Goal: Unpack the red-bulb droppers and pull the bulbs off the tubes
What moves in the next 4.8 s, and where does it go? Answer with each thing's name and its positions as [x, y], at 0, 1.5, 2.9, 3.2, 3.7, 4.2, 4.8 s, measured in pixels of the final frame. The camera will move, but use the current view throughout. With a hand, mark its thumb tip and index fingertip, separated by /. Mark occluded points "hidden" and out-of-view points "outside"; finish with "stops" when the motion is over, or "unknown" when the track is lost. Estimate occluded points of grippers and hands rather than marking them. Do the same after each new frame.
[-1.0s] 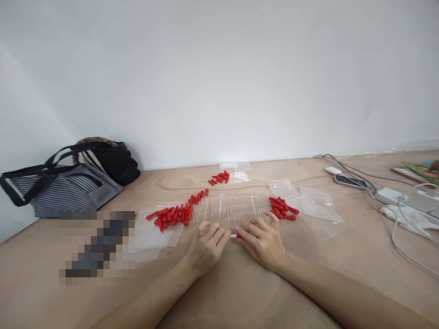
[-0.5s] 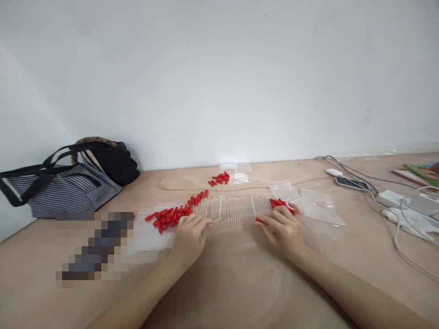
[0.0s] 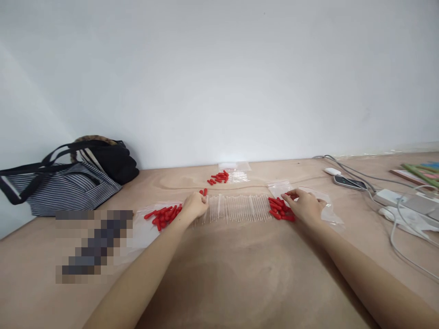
red rubber bulb: [205, 192] [212, 187] [290, 196] hidden hidden hidden hidden
clear dropper tube: hidden [203, 207] [214, 214] hidden hidden hidden hidden
red rubber bulb: [201, 192] [201, 192] [201, 192] [201, 192] [201, 192] [205, 188] [209, 183]
clear dropper tube: [196, 211] [196, 211] [196, 211] [196, 211] [196, 211] [196, 211] [201, 200]
left hand: [206, 207]/[207, 209] [206, 197]/[204, 201] [216, 205]/[216, 209] [221, 204]/[220, 207] [200, 196]/[199, 198] [204, 191]/[197, 190] [208, 182]/[209, 184]
right hand: [284, 194]/[286, 197] [270, 205]/[270, 207] [285, 195]/[287, 197] [285, 199]/[288, 204] [286, 198]/[291, 203] [287, 196]/[289, 200] [273, 203]/[274, 206]

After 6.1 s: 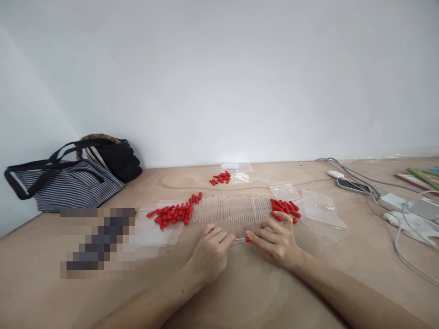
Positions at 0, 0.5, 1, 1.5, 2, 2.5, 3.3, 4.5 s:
red rubber bulb: [248, 239] [289, 202] hidden hidden hidden hidden hidden hidden
clear dropper tube: [239, 240] [209, 200] hidden hidden hidden hidden hidden hidden
red rubber bulb: [200, 196] [200, 196] [200, 196] [200, 196] [219, 211] [242, 229] [243, 236] [284, 207]
clear dropper tube: [197, 212] [197, 212] [197, 212] [197, 212] [197, 212] [225, 250] [237, 235] [218, 205]
left hand: [231, 239]/[231, 248] [207, 204]/[210, 207] [217, 205]/[216, 201] [195, 193]/[193, 194] [202, 190]/[199, 193] [255, 225]/[248, 228] [232, 238]/[237, 237] [217, 207]/[218, 211]
right hand: [254, 235]/[248, 238] [282, 201]/[283, 201] [285, 201]/[286, 205] [289, 198]/[294, 209] [289, 196]/[293, 207] [249, 237]/[243, 234] [249, 233]/[244, 234] [279, 204]/[278, 205]

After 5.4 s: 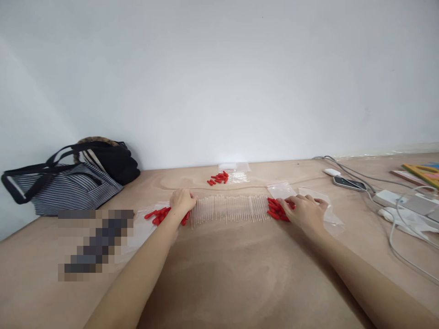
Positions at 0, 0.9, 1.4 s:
red-bulb dropper: [191, 209] [201, 206] [238, 238]
left hand: [196, 197]/[194, 199] [208, 193]/[203, 202] [251, 220]/[249, 227]
right hand: [282, 200]/[284, 206] [274, 206]/[271, 206] [250, 229]/[246, 232]

